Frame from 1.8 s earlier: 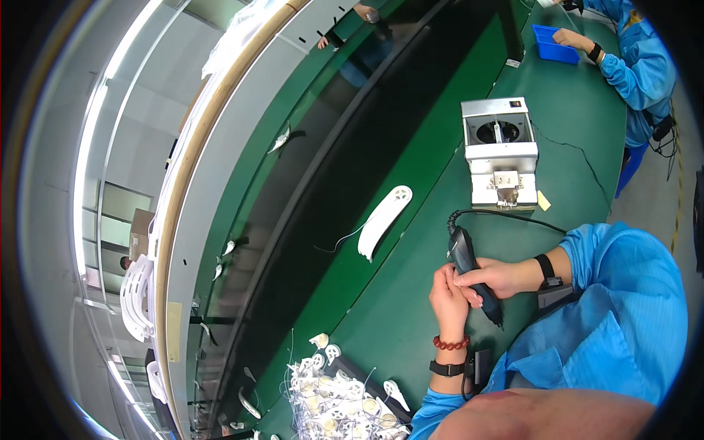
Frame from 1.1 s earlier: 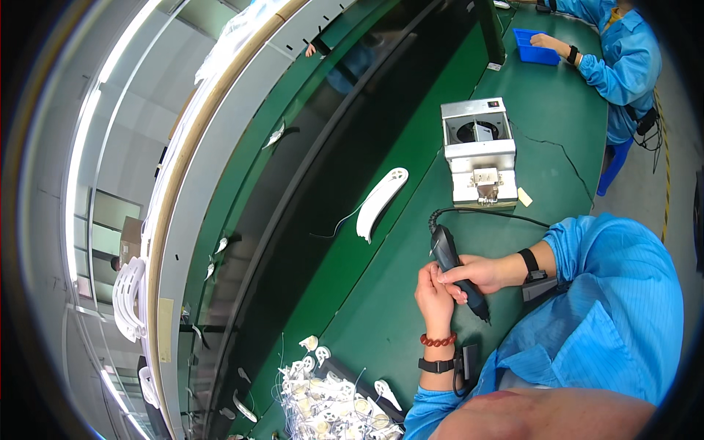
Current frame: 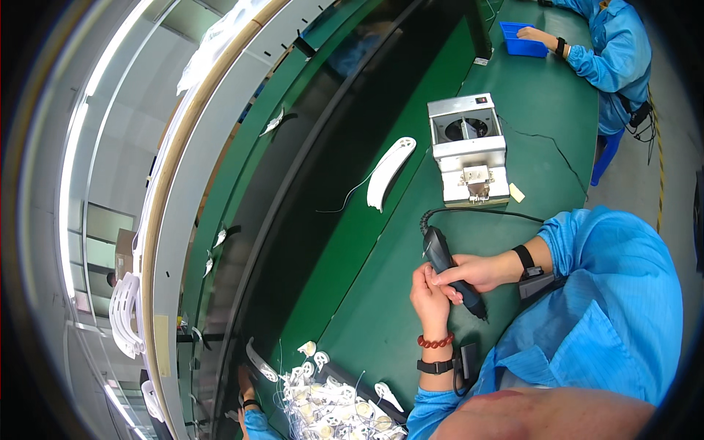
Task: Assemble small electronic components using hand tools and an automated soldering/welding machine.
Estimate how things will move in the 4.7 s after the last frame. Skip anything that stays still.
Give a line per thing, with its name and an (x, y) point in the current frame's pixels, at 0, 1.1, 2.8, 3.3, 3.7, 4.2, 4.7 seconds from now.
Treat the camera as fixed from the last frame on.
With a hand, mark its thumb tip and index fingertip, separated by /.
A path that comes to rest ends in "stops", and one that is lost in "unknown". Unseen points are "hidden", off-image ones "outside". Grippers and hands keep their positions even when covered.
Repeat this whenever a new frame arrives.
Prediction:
curved white plastic housing with wire: (261, 362) (261, 362) (261, 362) (261, 362) (287, 296) (287, 292) (386, 319)
left hand: (426, 267)/(431, 267) (433, 270)/(439, 268) (430, 269)/(435, 267) (428, 270)/(433, 268) (305, 311)/(284, 313) (302, 299)/(285, 299) (378, 312)/(359, 306)

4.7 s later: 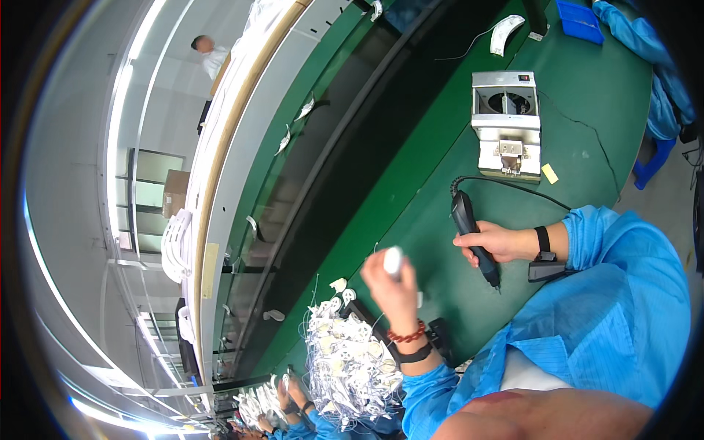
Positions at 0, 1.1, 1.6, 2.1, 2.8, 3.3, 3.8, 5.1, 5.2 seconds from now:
black electric screwdriver: (472, 235) (553, 102) (494, 90) (510, 105) (510, 99) (512, 96) (517, 95) (501, 155) (496, 158)
curved white plastic housing with wire: (393, 262) (459, 268) (474, 238) (474, 235) (475, 230) (476, 228) hidden (461, 232) (460, 234)
left hand: (403, 259)/(387, 251) (510, 260)/(493, 235) (506, 259)/(487, 235) unknown
right hand: (456, 242)/(460, 244) (527, 95)/(524, 95) (463, 96)/(472, 98) (476, 118)/(488, 127) (479, 113)/(490, 121) (483, 109)/(491, 115) (488, 104)/(497, 111) (475, 173)/(474, 170) (471, 176)/(472, 174)

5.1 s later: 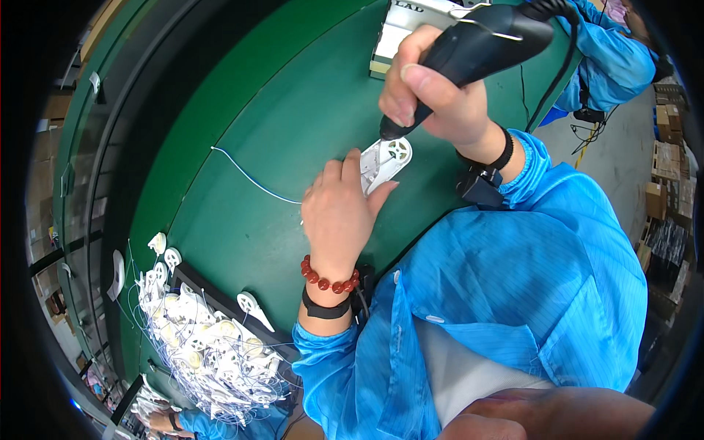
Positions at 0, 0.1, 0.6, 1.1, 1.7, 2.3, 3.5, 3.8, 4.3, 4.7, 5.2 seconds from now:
black electric screwdriver: (464, 62) (451, 62) (438, 65) (431, 67) (483, 48) (523, 15) (482, 101) (470, 101) (463, 109) (476, 114) (478, 122)
curved white plastic housing with wire: (368, 174) (368, 175) (367, 178) (365, 177) (364, 177) (364, 177) (365, 176) (361, 180) (359, 183) stops
left hand: (389, 185)/(355, 155) (389, 186)/(355, 155) (387, 189)/(353, 158) (388, 188)/(354, 159) (384, 190)/(351, 163) (384, 190)/(349, 165) (384, 189)/(352, 162) (384, 194)/(351, 166) (398, 187)/(361, 171) stops
right hand: (403, 74)/(399, 69) (391, 78)/(390, 74) (378, 86)/(378, 86) (374, 88)/(377, 88) (428, 47)/(419, 50) outside/(479, 5) (421, 126)/(419, 116) (417, 128)/(415, 124) (471, 113)/(459, 112) (470, 113)/(456, 111) (465, 123)/(452, 117)

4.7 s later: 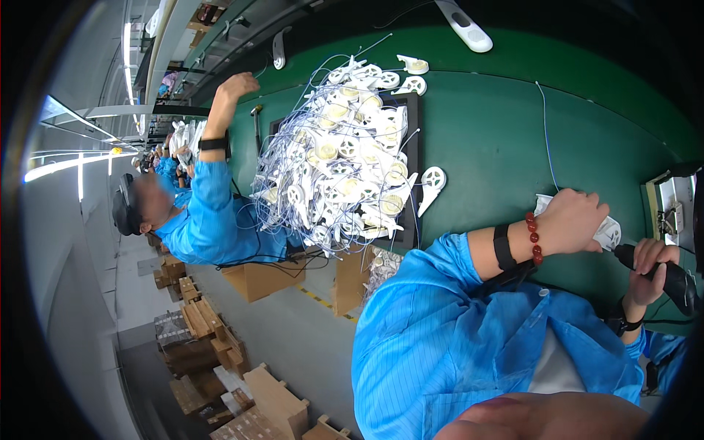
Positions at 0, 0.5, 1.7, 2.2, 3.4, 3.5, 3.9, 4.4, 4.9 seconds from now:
black electric screwdriver: (662, 273) (661, 277) (665, 259) hidden (687, 258) (684, 261) (663, 262) (671, 258) (672, 261)
curved white plastic housing with wire: (583, 221) (581, 222) (584, 224) (612, 229) (609, 228) (608, 228) (599, 225) (603, 225) (606, 225)
left hand: (593, 254)/(591, 217) (592, 252)/(591, 217) (596, 252)/(594, 217) (581, 243)/(586, 208) (583, 242)/(587, 207) (583, 242)/(587, 207) (581, 243)/(586, 209) (585, 237)/(594, 213) (585, 222)/(590, 215)
right hand: (663, 268)/(658, 260) (659, 269)/(655, 259) (662, 249)/(659, 245) unknown

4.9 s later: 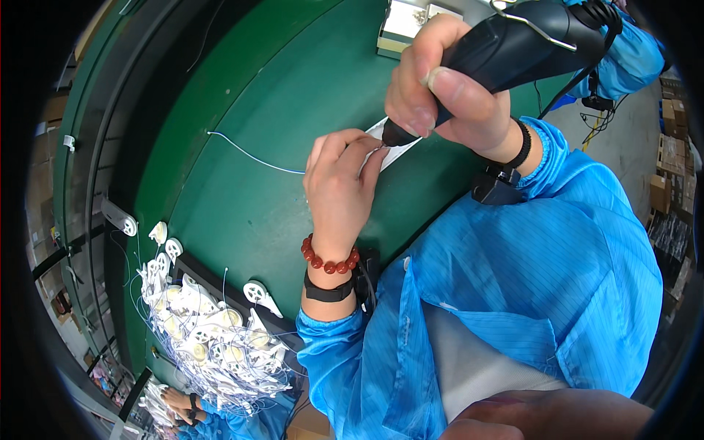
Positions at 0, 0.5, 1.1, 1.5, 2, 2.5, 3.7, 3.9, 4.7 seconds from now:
black electric screwdriver: (495, 63) (484, 73) (470, 71) (470, 88) (468, 113) (465, 114) (355, 150) (369, 148) (586, 25)
curved white plastic housing with wire: (377, 152) (377, 161) (374, 161) (374, 165) (367, 173) (379, 171) outside stops
curved white plastic housing with wire: (119, 218) (119, 218) (119, 218) (119, 218) (119, 218) (119, 218) (147, 116) (169, 94) (382, 180)
left hand: (378, 153)/(372, 144) (395, 169)/(375, 138) (393, 167)/(373, 140) (391, 172)/(372, 145) (386, 173)/(365, 145) (371, 180)/(347, 143) (166, 120)/(166, 107) (168, 124)/(153, 96) (379, 196)/(350, 168)
right hand: (444, 83)/(429, 73) (419, 103)/(411, 93) (396, 104)/(395, 94) (391, 126)/(396, 111) (386, 164)/(383, 115) (398, 157)/(399, 131) (340, 183)/(346, 181) (346, 184)/(351, 182) (578, 6)/(564, 4)

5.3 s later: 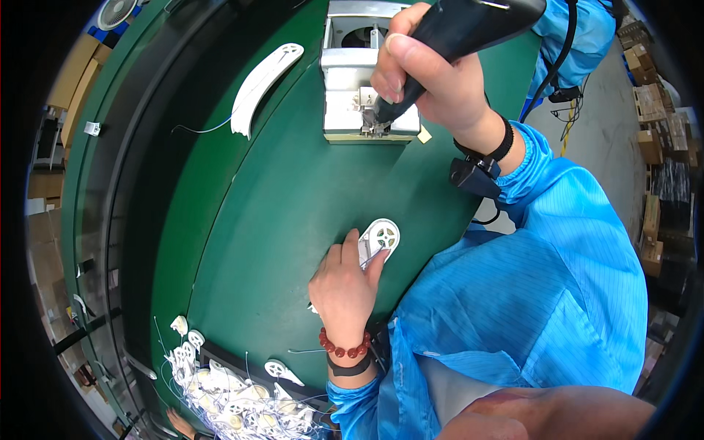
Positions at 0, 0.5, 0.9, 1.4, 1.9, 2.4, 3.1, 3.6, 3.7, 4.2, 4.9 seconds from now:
black electric screwdriver: (451, 44) (442, 32) (409, 67) (422, 129) (388, 111) (361, 153) (375, 208) (388, 178) (389, 172) (382, 161) (343, 177)
curved white plastic housing with wire: (365, 255) (353, 259) (365, 288) (346, 257) (350, 248) (380, 266) (347, 292) (325, 300) (325, 296) (326, 288) (349, 280)
left hand: (382, 251)/(353, 232) (378, 250)/(351, 229) (382, 272)/(351, 239) (372, 237)/(339, 212) (379, 240)/(343, 208) (342, 252)/(335, 250) (360, 262)/(325, 241) (378, 263)/(336, 239) (377, 262)/(336, 239) (374, 259)/(337, 238) (361, 272)/(331, 251)
right hand: (389, 52)/(396, 46) (375, 54)/(385, 53) (361, 89)/(376, 93) (365, 169)/(364, 157) (340, 150)/(343, 144) (308, 208)/(339, 211) (315, 268)/(323, 248) (339, 210)/(338, 198) (339, 205)/(337, 194) (330, 199)/(334, 189) (300, 233)/(322, 223)

